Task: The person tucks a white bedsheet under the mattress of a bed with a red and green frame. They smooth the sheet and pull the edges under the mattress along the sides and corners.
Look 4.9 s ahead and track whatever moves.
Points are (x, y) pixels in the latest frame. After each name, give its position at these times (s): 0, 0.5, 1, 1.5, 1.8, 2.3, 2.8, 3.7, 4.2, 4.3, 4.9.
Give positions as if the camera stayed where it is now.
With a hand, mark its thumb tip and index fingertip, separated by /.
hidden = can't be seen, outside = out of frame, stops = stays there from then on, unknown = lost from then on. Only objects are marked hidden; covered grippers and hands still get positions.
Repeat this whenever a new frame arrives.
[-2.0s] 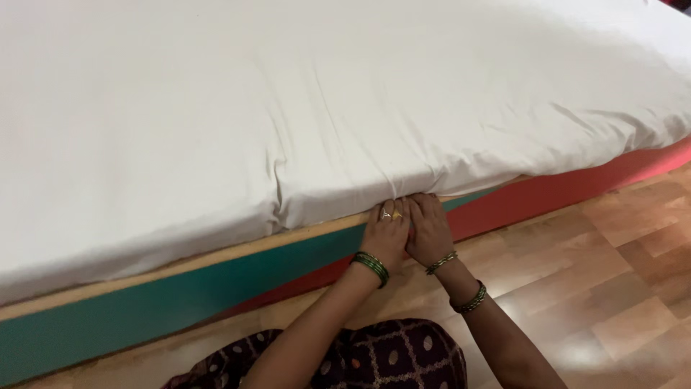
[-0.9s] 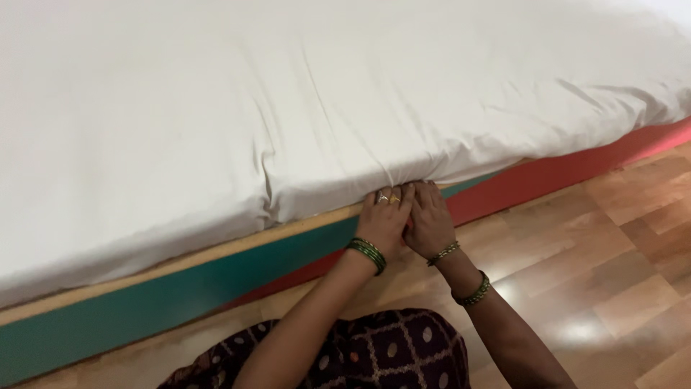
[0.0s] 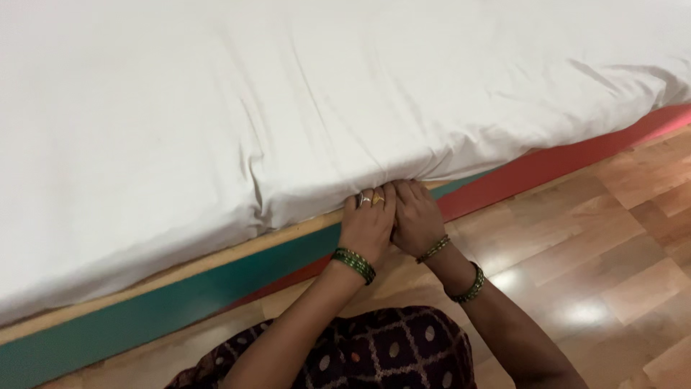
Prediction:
white bedsheet: (308, 108) (298, 113) (300, 115) (292, 114) (282, 110) (278, 105) (269, 96) (301, 91) (297, 84) (304, 88) (304, 97)
left hand: (386, 218)/(386, 181) (352, 244)/(360, 204) (336, 245)/(335, 205) (334, 244)/(336, 206) (311, 214)/(304, 201) (334, 202)/(318, 191) (330, 194)/(332, 185) (397, 186)/(399, 171) (394, 180)/(397, 167) (400, 181)/(397, 169) (399, 193)/(396, 170)
right hand: (389, 212)/(385, 183) (379, 232)/(372, 197) (356, 234)/(344, 204) (351, 233)/(343, 203) (339, 201)/(340, 193) (343, 176)/(339, 171) (354, 173)/(355, 174) (410, 154)/(411, 154) (411, 156)/(416, 157) (411, 158)/(417, 147) (413, 158)/(413, 158)

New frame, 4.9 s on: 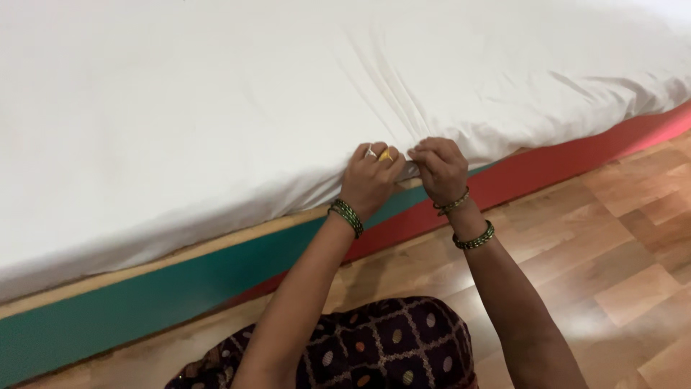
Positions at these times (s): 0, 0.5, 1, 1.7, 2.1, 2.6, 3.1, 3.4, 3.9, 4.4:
white bedsheet: (318, 99) (312, 99) (313, 96) (268, 101) (196, 132) outside outside outside outside outside
left hand: (401, 186)/(398, 164) (407, 168)/(402, 161) (420, 183)/(416, 158) (418, 186)/(421, 176) (381, 230)/(375, 215) (75, 215)/(82, 191) outside outside outside outside
right hand: (413, 154)/(413, 154) (425, 151)/(433, 122) (433, 147)/(433, 145) (449, 156)/(444, 159) (418, 211)/(438, 207) (123, 187)/(154, 176) (0, 281)/(5, 273) outside (16, 238)/(30, 226) (61, 245)/(73, 249)

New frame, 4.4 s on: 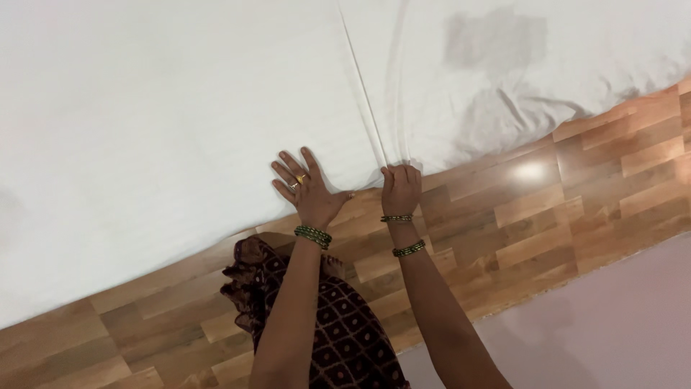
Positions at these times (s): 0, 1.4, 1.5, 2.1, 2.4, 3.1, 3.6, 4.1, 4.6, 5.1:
white bedsheet: (297, 108) (309, 105) (308, 106) (303, 108) (311, 105) (337, 101) (358, 114) (361, 110) (360, 124) (356, 129)
left hand: (356, 194)/(299, 149) (358, 189)/(300, 149) (357, 189)/(300, 149) (357, 187)/(325, 152) (377, 195)/(376, 147) (372, 186)/(374, 139) (375, 185)/(374, 140) (374, 186)/(376, 145) (378, 182)/(376, 142) (370, 216)/(363, 190)
right hand: (384, 168)/(390, 170) (434, 136)/(439, 141) (406, 138)/(418, 134) (369, 163)/(376, 120) (374, 160)/(378, 122) (369, 160)/(377, 124) (375, 183)/(376, 126) (377, 179)/(377, 132) (378, 178)/(378, 127) (382, 203)/(378, 183)

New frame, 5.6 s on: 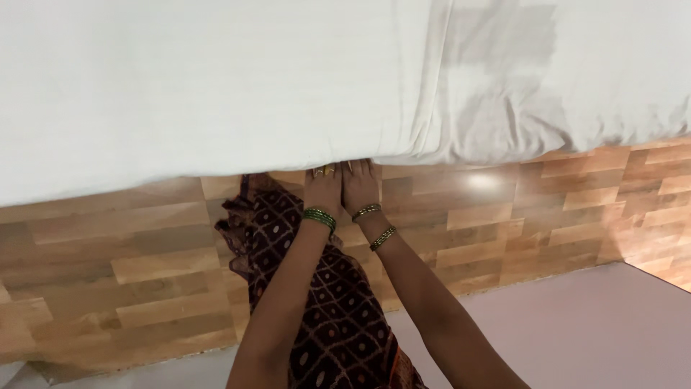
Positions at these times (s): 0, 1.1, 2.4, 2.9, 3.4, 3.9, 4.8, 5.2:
white bedsheet: (329, 82) (369, 81) (393, 71) (399, 75) (400, 61) (400, 70) (428, 55) (454, 51)
left hand: (337, 197)/(335, 161) (345, 196)/(348, 157) (363, 193)/(359, 153) (380, 187)/(375, 153) (375, 185)/(371, 163) (378, 185)/(372, 154) (398, 190)/(390, 164) (449, 90)/(426, 61)
right hand: (344, 180)/(344, 158) (364, 187)/(363, 159) (369, 189)/(366, 153) (381, 186)/(386, 148) (392, 181)/(387, 149) (453, 106)/(461, 101) (479, 102)/(488, 99) (485, 105)/(486, 90)

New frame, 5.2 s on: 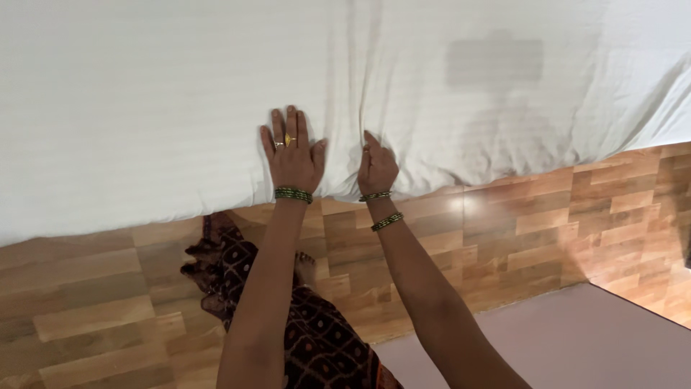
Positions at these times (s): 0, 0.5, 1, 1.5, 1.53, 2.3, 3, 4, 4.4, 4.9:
white bedsheet: (324, 99) (327, 98) (327, 92) (333, 83) (335, 83) (351, 101) (332, 104) (321, 103) (324, 106) (332, 123)
left hand: (321, 136)/(297, 110) (324, 142)/(295, 114) (324, 143)/(296, 116) (320, 147)/(291, 121) (320, 148)/(291, 121) (349, 141)/(333, 99) (340, 139)/(329, 104) (339, 140)/(330, 106) (341, 140)/(332, 105) (346, 137)/(336, 101)
right hand: (369, 146)/(366, 133) (375, 133)/(381, 131) (402, 120)/(408, 119) (394, 125)/(410, 109) (394, 125)/(410, 108) (391, 118)/(409, 91) (427, 123)/(427, 123) (326, 223)/(324, 210) (314, 220)/(318, 203) (318, 209)/(317, 203)

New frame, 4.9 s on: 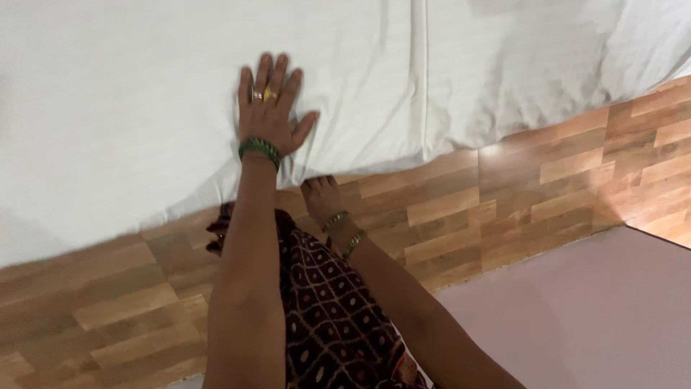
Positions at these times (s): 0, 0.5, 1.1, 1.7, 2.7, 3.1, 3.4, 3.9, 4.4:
white bedsheet: (302, 95) (307, 99) (301, 93) (306, 78) (320, 75) (319, 67) (322, 71) (319, 68) (326, 53)
left hand: (314, 113)/(297, 69) (304, 216)/(298, 191) (304, 208)/(298, 173) (305, 193)/(301, 182) (332, 194)/(324, 163) (331, 191)/(326, 181) (334, 198)/(326, 163) (344, 198)/(334, 169) (347, 186)/(335, 171)
right hand: (306, 190)/(304, 183) (320, 199)/(311, 174) (318, 202)/(313, 166) (319, 197)/(314, 162) (339, 194)/(338, 155) (340, 193)/(338, 158) (345, 194)/(340, 159) (364, 191)/(362, 157) (364, 194)/(362, 168)

